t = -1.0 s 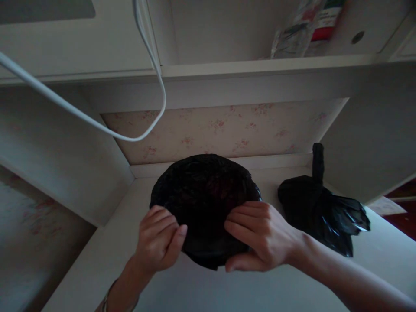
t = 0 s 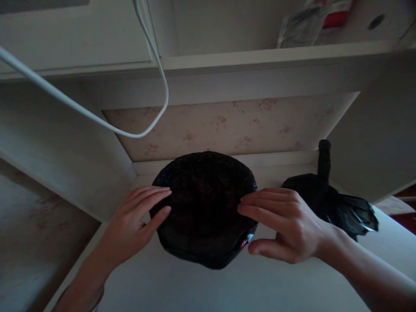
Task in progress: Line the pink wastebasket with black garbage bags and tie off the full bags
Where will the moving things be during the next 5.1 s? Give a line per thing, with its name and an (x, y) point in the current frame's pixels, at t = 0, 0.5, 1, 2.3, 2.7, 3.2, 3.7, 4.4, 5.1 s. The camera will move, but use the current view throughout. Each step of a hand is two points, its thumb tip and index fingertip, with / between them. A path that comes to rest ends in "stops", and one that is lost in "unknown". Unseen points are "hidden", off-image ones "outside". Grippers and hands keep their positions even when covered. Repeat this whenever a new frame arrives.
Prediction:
pink plastic wastebasket: (206, 210) (206, 205) (207, 220) (209, 222) (204, 215) (201, 220) (202, 215) (187, 204) (190, 210)
empty black garbage bag: (206, 209) (206, 202) (207, 218) (209, 222) (204, 211) (201, 220) (202, 213) (185, 201) (188, 210)
left hand: (171, 212)/(175, 200) (220, 237)/(205, 249) (193, 229)/(198, 224) (173, 242)/(183, 252) (222, 286)/(223, 245) (169, 260)/(191, 238) unknown
right hand: (248, 253)/(239, 215) (230, 246)/(240, 233) (235, 260)/(240, 242) (265, 275)/(242, 253) (253, 236)/(252, 242) (245, 254)/(236, 243) (241, 246)/(244, 247) (232, 227)/(222, 220) (234, 239)/(213, 209)

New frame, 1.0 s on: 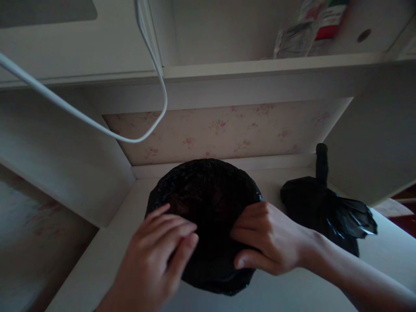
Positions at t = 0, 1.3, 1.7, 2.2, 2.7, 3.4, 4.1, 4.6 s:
pink plastic wastebasket: (207, 225) (209, 227) (203, 220) (200, 225) (202, 219) (186, 209) (190, 215) (190, 209)
empty black garbage bag: (207, 224) (209, 227) (203, 216) (200, 225) (202, 218) (184, 205) (188, 215) (190, 207)
left hand: (192, 235)/(198, 229) (172, 248)/(183, 258) (222, 293)/(223, 250) (169, 267)/(190, 243) unknown
right hand: (235, 266)/(240, 247) (265, 281)/(242, 258) (252, 241)/(252, 246) (245, 259)/(236, 249) (241, 251)/(244, 252) (232, 231)/(222, 225) (233, 244)/(213, 214) (233, 223)/(234, 222)

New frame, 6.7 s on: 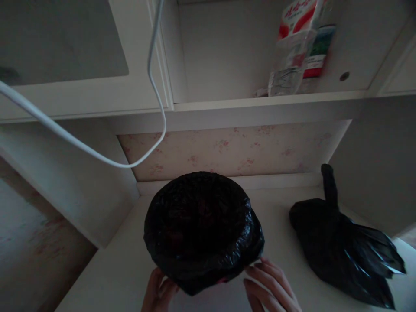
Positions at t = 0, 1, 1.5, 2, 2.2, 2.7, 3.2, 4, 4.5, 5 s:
empty black garbage bag: (202, 231) (220, 227) (222, 228) (221, 225) (224, 230) (226, 236) (232, 235) (232, 239) (231, 237) (225, 245)
left hand: (175, 274)/(169, 265) (177, 251)/(160, 231) (171, 252)/(162, 225) (169, 233)/(173, 229) (186, 244)/(181, 233) (189, 252)/(182, 237) (186, 251)/(186, 241) (190, 252)/(178, 227) (174, 248)/(162, 227) (171, 252)/(170, 236)
right hand: (252, 284)/(245, 285) (266, 243)/(276, 223) (273, 244)/(274, 209) (274, 225)/(273, 217) (287, 232)/(290, 239) (280, 231)/(278, 224) (291, 212)/(285, 220) (307, 242)/(306, 218) (300, 234)/(291, 224) (292, 252)/(281, 240)

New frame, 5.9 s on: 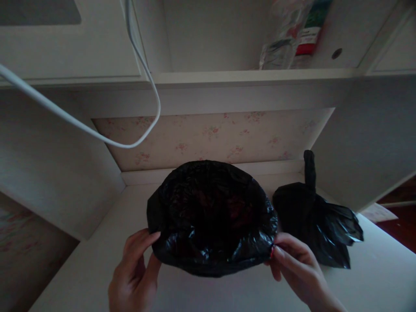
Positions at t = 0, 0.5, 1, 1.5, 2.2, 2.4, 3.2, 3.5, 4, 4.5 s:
pink plastic wastebasket: (214, 222) (214, 222) (214, 222) (214, 222) (255, 223) (261, 217) (244, 210) stops
empty black garbage bag: (212, 218) (213, 206) (211, 199) (217, 196) (179, 179) (178, 178) (163, 186) (154, 192) (139, 236) (140, 258)
left hand: (157, 246)/(158, 235) (171, 246)/(167, 229) (177, 243)/(176, 221) (168, 204)/(163, 199) (82, 167)/(102, 152) (74, 179)/(96, 166) (96, 204)/(104, 202) (87, 216)/(96, 209) (90, 208)/(101, 207) unknown
right hand: (275, 251)/(271, 247) (283, 196)/(289, 187) (253, 134)/(256, 142) (238, 152)/(239, 125) (283, 222)/(288, 241) (297, 199)/(291, 207) outside/(166, 251) (145, 250)/(169, 205) unknown

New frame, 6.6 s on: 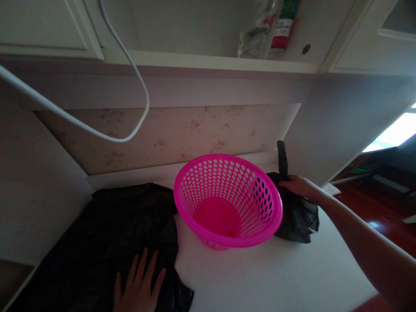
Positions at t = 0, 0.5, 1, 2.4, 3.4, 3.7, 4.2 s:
empty black garbage bag: (114, 247) (98, 261) stops
black garbage bag with trash: (294, 211) (277, 192) (243, 153) (205, 245) (207, 237) (208, 237) (218, 232)
left hand: (148, 283)/(160, 266) (159, 272)/(162, 256) (160, 272)/(162, 253) (204, 220)/(204, 211) (161, 204)/(164, 208) (131, 187)/(139, 177) (163, 296)/(193, 259)

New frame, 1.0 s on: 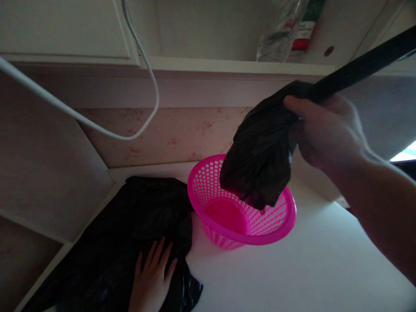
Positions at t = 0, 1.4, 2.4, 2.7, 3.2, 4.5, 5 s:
black garbage bag with trash: (263, 152) (220, 235) (223, 225) (226, 221) (232, 224) hidden (235, 243)
left hand: (170, 263)/(172, 245) (216, 216)/(217, 208) (179, 196)/(181, 201) (155, 178)/(159, 170) (182, 277)/(208, 249) unknown
right hand: (284, 97)/(277, 97) (227, 215)/(230, 205) (250, 190)/(250, 193) (278, 190)/(267, 171) unknown

